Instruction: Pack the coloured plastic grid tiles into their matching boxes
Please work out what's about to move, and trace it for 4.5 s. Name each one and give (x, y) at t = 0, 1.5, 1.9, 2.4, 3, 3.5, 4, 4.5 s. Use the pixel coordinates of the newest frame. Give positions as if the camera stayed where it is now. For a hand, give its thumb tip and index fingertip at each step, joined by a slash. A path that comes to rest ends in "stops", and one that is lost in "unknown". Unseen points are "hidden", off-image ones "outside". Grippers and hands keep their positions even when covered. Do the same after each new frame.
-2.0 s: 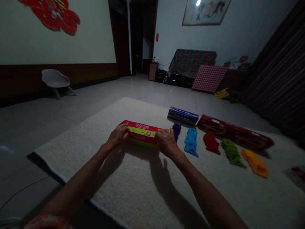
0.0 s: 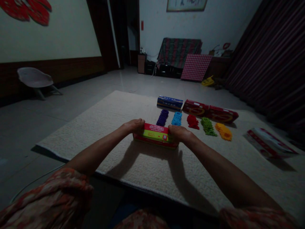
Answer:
red and yellow cardboard box: (156, 135) (157, 134) (157, 134) (148, 132) (135, 120) (135, 119) (138, 118) (139, 119)
left hand: (140, 134)/(143, 127) (142, 116)/(143, 114) (143, 118)/(141, 113) (135, 117)/(136, 115) (123, 109)/(121, 102) (126, 114)/(128, 114) (131, 111)/(132, 110) (132, 110)/(133, 110)
right hand: (174, 142)/(169, 131) (184, 117)/(177, 119) (175, 127)/(179, 121) (167, 128)/(168, 124) (151, 120)/(152, 114) (152, 119)/(150, 115) (164, 127)/(163, 126) (162, 131)/(162, 129)

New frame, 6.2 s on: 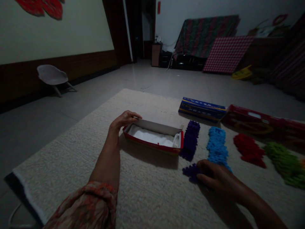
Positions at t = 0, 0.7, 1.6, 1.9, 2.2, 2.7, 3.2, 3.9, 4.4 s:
purple tile with arched opening: hidden hidden (153, 128) (142, 130) stops
left hand: (136, 121)/(141, 120) (140, 118)/(142, 116) (140, 118)/(142, 117) (140, 115)/(140, 116) (140, 115)/(140, 116) (140, 115)/(140, 117) (141, 113)/(143, 113) (142, 116)/(145, 117) (141, 117)/(144, 117)
right hand: (199, 174)/(198, 171) (192, 152)/(189, 148) (157, 123)/(156, 124) (143, 125)/(143, 125) (141, 125)/(142, 126) (158, 119)/(159, 123) (193, 150)/(191, 147) stops

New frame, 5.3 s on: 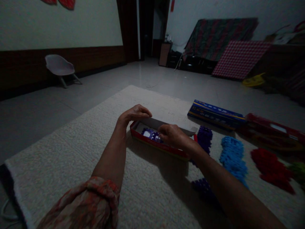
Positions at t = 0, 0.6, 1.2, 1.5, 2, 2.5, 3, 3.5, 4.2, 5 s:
purple four-pane grid tile: hidden hidden hidden hidden hidden hidden (206, 163) (194, 139) (173, 144) (173, 144)
left hand: (149, 117)/(151, 119) (148, 117)/(151, 118) (147, 119)/(154, 119) (140, 122)/(150, 119) (142, 121)/(151, 120) (141, 123)/(153, 120) (140, 124)/(153, 120) (142, 122)/(153, 120) stops
right hand: (161, 135)/(158, 137) (164, 139)/(162, 138) (213, 155)/(208, 152) (215, 157)/(209, 153) (205, 162)/(202, 156) (205, 159)/(202, 156) (207, 162)/(204, 156) (205, 140)/(199, 137) (185, 137)/(180, 140) (204, 164)/(203, 156)

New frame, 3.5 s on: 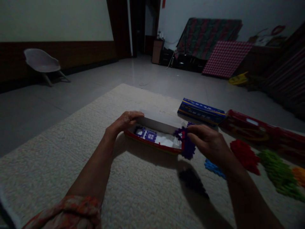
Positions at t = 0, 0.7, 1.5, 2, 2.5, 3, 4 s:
purple four-pane grid tile: (182, 134) (164, 140) stops
solid purple tile: hidden hidden hidden (189, 154) (193, 146) (158, 129) (139, 131)
right hand: (189, 135)/(185, 132) (173, 133)/(169, 136) (190, 156)/(190, 149) (188, 158)/(191, 151) (193, 153)/(198, 147) (158, 136)/(160, 127) (147, 127)/(148, 125)

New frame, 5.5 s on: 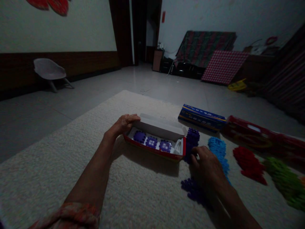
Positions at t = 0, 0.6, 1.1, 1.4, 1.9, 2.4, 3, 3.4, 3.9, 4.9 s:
purple grid tile: hidden (192, 156) (192, 160) (192, 164) (191, 164) (161, 139) (151, 142) stops
purple grid tile: hidden hidden hidden hidden hidden hidden hidden hidden (191, 154) (193, 141)
right hand: (193, 155)/(191, 154) (196, 154)/(192, 150) (198, 158)/(193, 155) (195, 163)/(194, 160) (195, 172)/(195, 166) (163, 145)/(162, 137) (152, 145)/(154, 140) (187, 140)/(186, 142) (195, 155)/(194, 152) (197, 140)/(194, 138)

